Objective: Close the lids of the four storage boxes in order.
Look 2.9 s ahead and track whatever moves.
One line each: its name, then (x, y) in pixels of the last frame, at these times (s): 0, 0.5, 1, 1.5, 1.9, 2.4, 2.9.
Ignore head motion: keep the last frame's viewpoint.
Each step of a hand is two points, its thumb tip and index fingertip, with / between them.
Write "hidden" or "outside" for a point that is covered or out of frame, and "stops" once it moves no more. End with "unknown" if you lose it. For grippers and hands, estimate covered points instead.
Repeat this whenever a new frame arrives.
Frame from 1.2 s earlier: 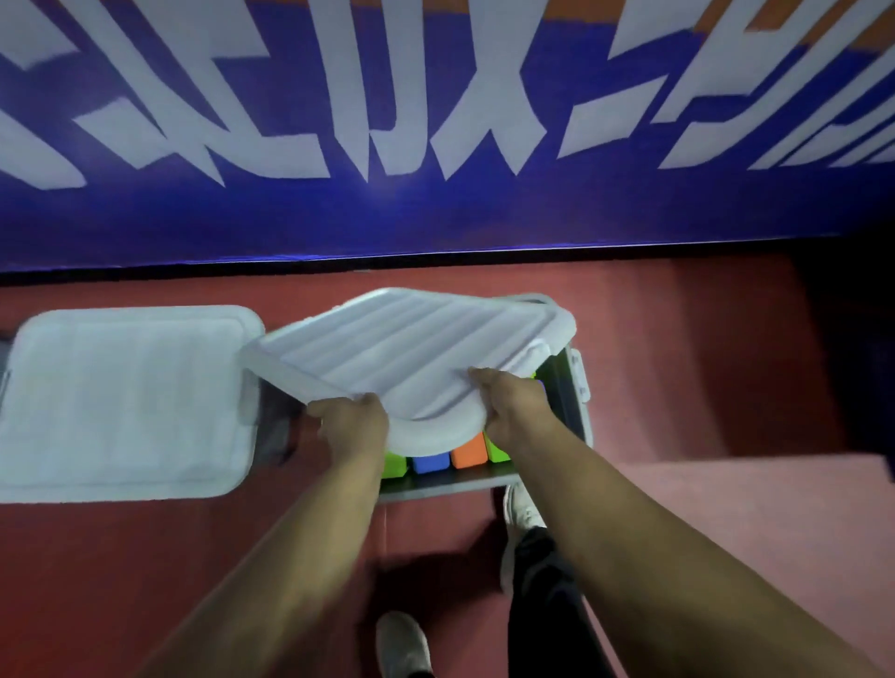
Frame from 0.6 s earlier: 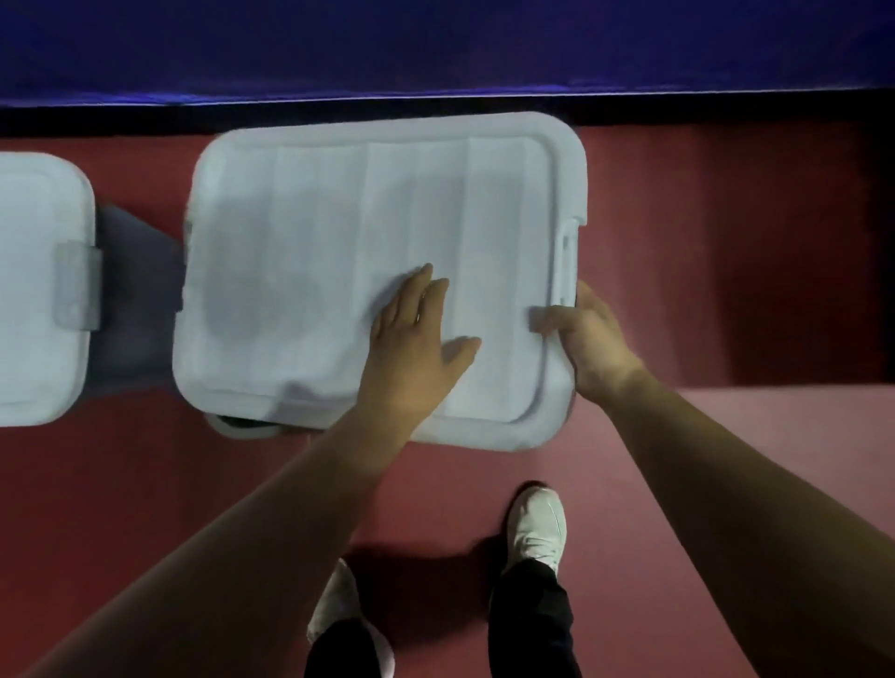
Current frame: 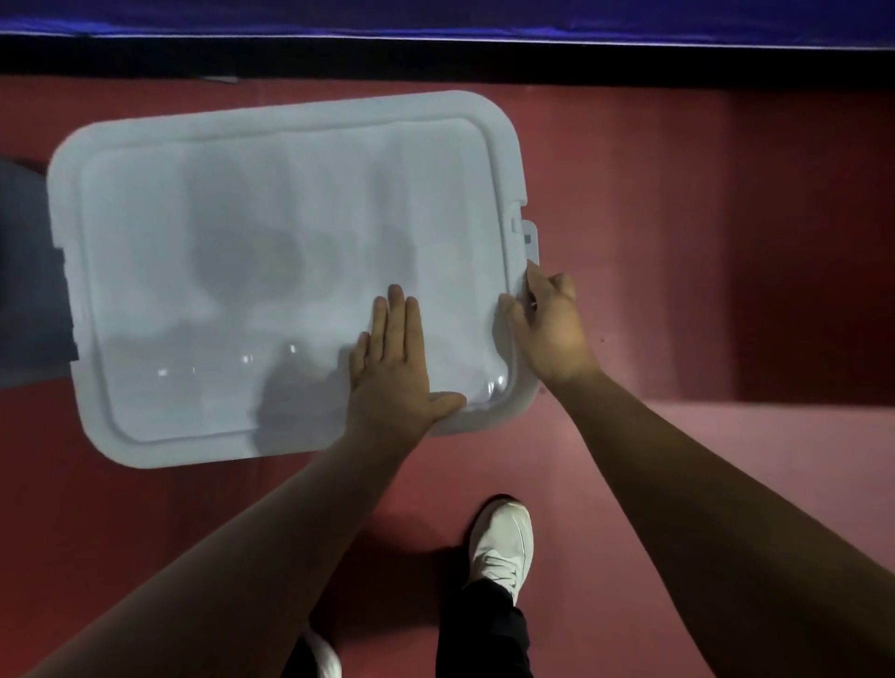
white plastic storage box lid: (294, 277) (296, 274) (289, 274) (297, 276) (289, 277) (268, 281) (116, 327)
left hand: (463, 396)/(407, 297) (460, 402)/(408, 303) (361, 348)/(352, 304) (136, 316)/(75, 310) (138, 295)/(89, 305) (100, 319)/(66, 298) outside
right hand: (509, 297)/(519, 285) (509, 302)/(527, 302) (437, 306)/(453, 265) (214, 383)/(244, 292) (214, 380)/(244, 293) (212, 380)/(241, 293) (14, 350)/(138, 293)

